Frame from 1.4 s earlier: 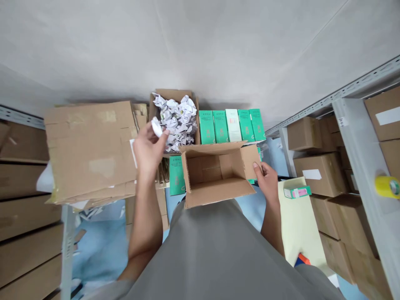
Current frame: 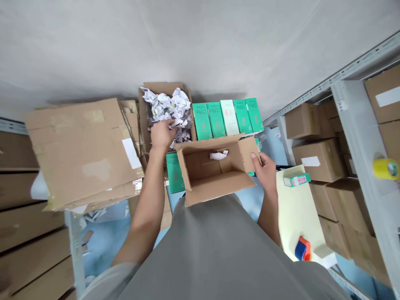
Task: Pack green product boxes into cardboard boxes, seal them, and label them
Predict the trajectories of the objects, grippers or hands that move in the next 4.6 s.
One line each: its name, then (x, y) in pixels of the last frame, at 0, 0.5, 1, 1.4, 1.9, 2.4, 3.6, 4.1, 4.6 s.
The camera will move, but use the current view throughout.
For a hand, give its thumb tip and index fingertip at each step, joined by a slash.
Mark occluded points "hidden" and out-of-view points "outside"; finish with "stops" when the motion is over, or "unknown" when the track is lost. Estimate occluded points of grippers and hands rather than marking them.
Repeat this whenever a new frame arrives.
brown cardboard shipping box: (216, 167) (216, 166) (216, 166) (216, 164) (217, 166) (216, 167) (228, 181) (271, 219) (304, 230)
crumpled white paper wad: (219, 155) (218, 154) (217, 155) (217, 154) (218, 154) (218, 154) (225, 159) (261, 195) (286, 211)
crumpled white paper wad: hidden (175, 124) (181, 140) (198, 162) (199, 170) (199, 170) (216, 180) (254, 208) (290, 217)
crumpled white paper wad: hidden hidden hidden hidden (166, 125) (162, 118) (229, 176) (261, 212) (288, 224)
left hand: (177, 128)/(175, 122) (183, 124)/(179, 119) (172, 146)/(170, 137) (198, 165)/(196, 157) (175, 129)/(168, 119) (168, 120)/(160, 109) (190, 195)/(181, 180) (242, 213)/(239, 202) (288, 211)/(282, 201)
right hand: (252, 153)/(258, 165) (250, 152)/(250, 159) (250, 152)/(249, 159) (250, 152)/(249, 158) (250, 152)/(252, 160) (250, 152)/(251, 160) (265, 173)/(259, 171) (302, 235)/(293, 231) (327, 257)/(316, 258)

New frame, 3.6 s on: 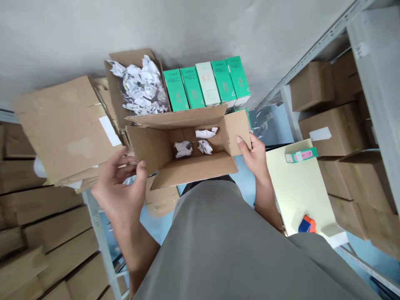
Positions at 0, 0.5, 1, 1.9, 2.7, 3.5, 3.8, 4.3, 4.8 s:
brown cardboard shipping box: (191, 147) (249, 190) (295, 203) (319, 194) (309, 193) (311, 193) (312, 189) (313, 191) (318, 193)
green product box with pink picture: (301, 155) (301, 155) (301, 155) (301, 155) (306, 152) (323, 203) (318, 190) (308, 191) (320, 192)
crumpled white paper wad: (206, 133) (251, 171) (283, 187) (301, 189) (301, 189) (301, 189) hidden hidden hidden
crumpled white paper wad: (183, 149) (232, 180) (280, 191) (308, 183) (308, 183) hidden hidden hidden hidden
crumpled white paper wad: (205, 148) (246, 186) (281, 199) (304, 194) (304, 194) hidden hidden hidden hidden
left hand: (144, 161)/(128, 145) (211, 183)/(208, 171) (273, 183)/(269, 173) (310, 173)/(307, 167) (301, 162)/(298, 155) (311, 188)/(325, 189) (304, 179)/(317, 178) (297, 181)/(305, 180) (313, 173)/(313, 169)
right hand: (237, 136)/(235, 138) (287, 207)/(280, 204) (321, 231)/(310, 233) (333, 217)/(323, 215) (322, 219)/(316, 216) (323, 221)/(320, 218) (322, 217)/(318, 215) (322, 216)/(320, 216) (329, 216)/(320, 216)

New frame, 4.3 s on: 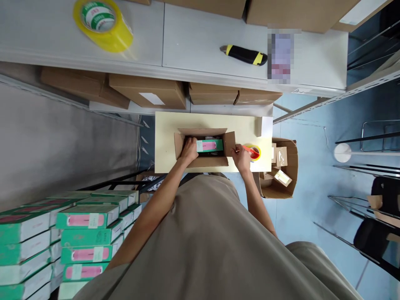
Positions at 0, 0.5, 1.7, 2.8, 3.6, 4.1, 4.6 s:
brown cardboard shipping box: (205, 147) (206, 145) outside outside outside outside outside
green product box with pink picture: (208, 146) (206, 143) outside outside outside outside outside
left hand: (194, 154)/(199, 142) (177, 150)/(172, 147) outside unknown
right hand: (232, 149)/(232, 150) (231, 146)/(232, 151) outside/(73, 276) outside outside outside outside

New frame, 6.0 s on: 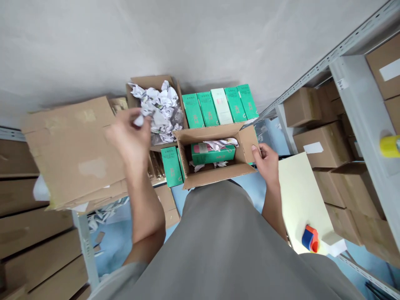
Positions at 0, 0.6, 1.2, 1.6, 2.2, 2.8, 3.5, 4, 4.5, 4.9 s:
brown cardboard shipping box: (214, 154) (215, 153) (221, 158) (271, 177) (320, 204) (319, 204) (313, 203) (311, 202) stops
green product box with pink picture: (213, 152) (220, 153) (227, 157) (276, 177) (325, 208) (332, 208) (332, 208) hidden hidden hidden
long crumpled white paper piece: (219, 143) (221, 142) (231, 149) (278, 172) (324, 205) (324, 206) hidden hidden hidden hidden
crumpled white paper wad: (139, 120) (205, 150) (209, 161) (259, 170) (313, 196) (314, 197) hidden hidden hidden hidden
left hand: (147, 114)/(137, 105) (204, 153)/(208, 142) (184, 162)/(179, 164) (245, 162)/(239, 163) (308, 184)/(304, 184) (311, 193)/(310, 186) (307, 191)/(317, 189) (309, 186)/(303, 181) (307, 183)/(299, 179) (311, 186)/(308, 182)
right hand: (251, 145)/(254, 154) (251, 145)/(252, 153) (266, 157)/(265, 168) (307, 199)/(297, 202) (338, 229)/(326, 229) (322, 221)/(319, 218) (317, 216)/(324, 214) (328, 219)/(318, 215) (327, 217)/(316, 211) (303, 232)/(305, 234)

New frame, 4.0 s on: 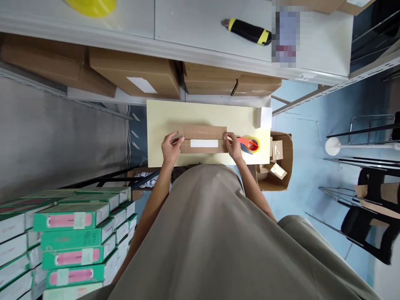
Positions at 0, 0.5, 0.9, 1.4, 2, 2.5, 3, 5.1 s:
brown cardboard shipping box: (204, 140) (199, 141) (199, 141) (200, 142) (198, 143) (195, 145) (195, 144) hidden
orange and blue tape dispenser: (249, 145) (249, 145) (247, 144) (243, 136) (193, 142) (194, 143) (194, 143) (188, 142)
left hand: (183, 135)/(179, 133) (177, 137)/(176, 137) (178, 140)/(177, 135) (180, 143)/(183, 140) (176, 144)/(180, 140) (179, 140)/(180, 145) (181, 138)/(180, 146) unknown
right hand: (225, 135)/(222, 137) (222, 137)/(218, 136) (241, 150)/(246, 146) (237, 139)/(243, 140) (192, 151)/(201, 147) (196, 153)/(204, 146) (195, 152)/(202, 147) (183, 151)/(198, 148)

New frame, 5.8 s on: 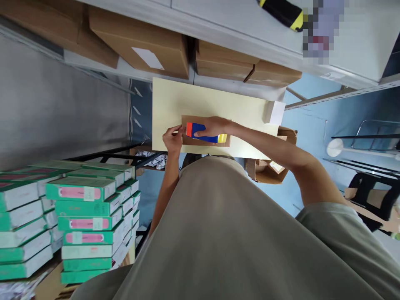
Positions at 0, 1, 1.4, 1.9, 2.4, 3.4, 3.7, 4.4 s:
brown cardboard shipping box: (206, 133) (204, 132) (203, 131) (205, 131) (211, 131) (207, 111) (203, 124) (198, 120)
orange and blue tape dispenser: (205, 132) (263, 135) (251, 135) stops
left hand: (182, 126)/(182, 125) (184, 127)/(181, 125) (184, 127)/(181, 125) (184, 126)/(183, 125) (201, 132)/(192, 125) (182, 121)/(181, 114) (183, 138)/(182, 131) (189, 139)/(177, 129)
right hand: (195, 138)/(204, 133) (254, 141)/(267, 141) (244, 139)/(251, 137) (242, 139)/(246, 138) (227, 135)/(234, 128) (230, 127)/(229, 126) (221, 144)/(221, 141) (244, 147)/(248, 138)

